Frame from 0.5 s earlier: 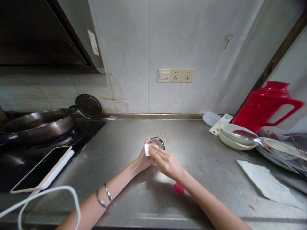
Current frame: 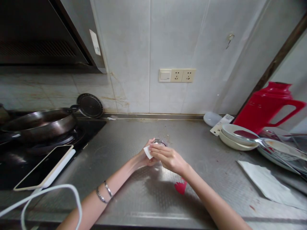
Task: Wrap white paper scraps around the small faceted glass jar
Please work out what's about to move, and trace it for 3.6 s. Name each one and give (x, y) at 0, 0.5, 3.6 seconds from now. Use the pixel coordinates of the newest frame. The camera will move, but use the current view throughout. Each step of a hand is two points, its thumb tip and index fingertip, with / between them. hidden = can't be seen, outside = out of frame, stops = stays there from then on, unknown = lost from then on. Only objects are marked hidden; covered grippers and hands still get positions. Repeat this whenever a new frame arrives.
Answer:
small faceted glass jar: (158, 146) (157, 152) (157, 145)
small folded white paper scrap: (148, 152) (155, 143) (152, 148)
left hand: (155, 138)/(154, 150) (155, 139)/(162, 151) (154, 139)/(156, 149)
right hand: (158, 156)/(149, 155) (165, 148)/(156, 146) (159, 153)/(152, 152)

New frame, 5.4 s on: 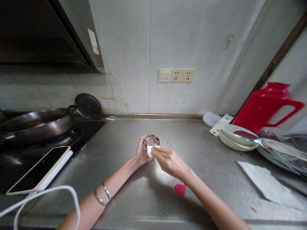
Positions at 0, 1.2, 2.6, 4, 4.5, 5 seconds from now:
small faceted glass jar: (152, 142) (157, 144) (162, 150) (157, 146) (159, 146) (161, 146)
small folded white paper scrap: (150, 151) (165, 138) hidden hidden hidden hidden
left hand: (146, 135)/(158, 142) (163, 153)/(154, 135) (167, 160)/(161, 143) (164, 153)/(154, 139) (164, 154)/(156, 142) (166, 156)/(158, 140)
right hand: (159, 154)/(152, 154) (165, 140)/(167, 140) (165, 137)/(157, 140) (162, 139)/(156, 139) (166, 136)/(157, 140) (167, 135)/(159, 138)

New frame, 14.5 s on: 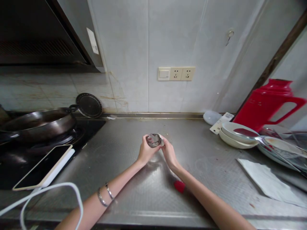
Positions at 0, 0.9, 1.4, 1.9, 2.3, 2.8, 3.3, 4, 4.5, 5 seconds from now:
small faceted glass jar: (153, 141) (154, 140) (156, 141) (160, 141) (156, 142) (151, 139) (154, 140) (157, 142) (158, 141) (197, 144)
small folded white paper scrap: (162, 139) (162, 140) (165, 140) (168, 141) (165, 142) (162, 138) (161, 145) stops
left hand: (161, 146)/(150, 136) (162, 147)/(150, 135) (161, 149)/(153, 138) (163, 149)/(155, 135) (162, 149)/(153, 137) (157, 143)/(147, 135) (159, 146)/(150, 135) (162, 151)/(155, 136) (162, 152)/(156, 134) (205, 160)/(196, 137)

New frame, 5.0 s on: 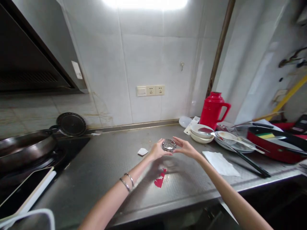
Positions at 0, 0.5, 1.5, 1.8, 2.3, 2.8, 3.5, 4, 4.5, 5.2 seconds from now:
small faceted glass jar: (169, 146) (194, 151) (192, 154) (192, 153) (193, 154) stops
left hand: (173, 156)/(167, 140) (200, 162)/(193, 146) (198, 163)/(192, 150) (198, 164)/(191, 150) (198, 164)/(191, 152) (184, 148)/(176, 141) (119, 148)/(118, 145) (111, 152)/(112, 150) (115, 154)/(116, 149) (115, 156)/(118, 152)
right hand: (174, 153)/(171, 137) (201, 158)/(198, 143) (199, 159)/(196, 146) (198, 160)/(194, 146) (199, 160)/(195, 146) (196, 145)/(194, 134) (156, 152)/(154, 145) (155, 152)/(154, 148) stops

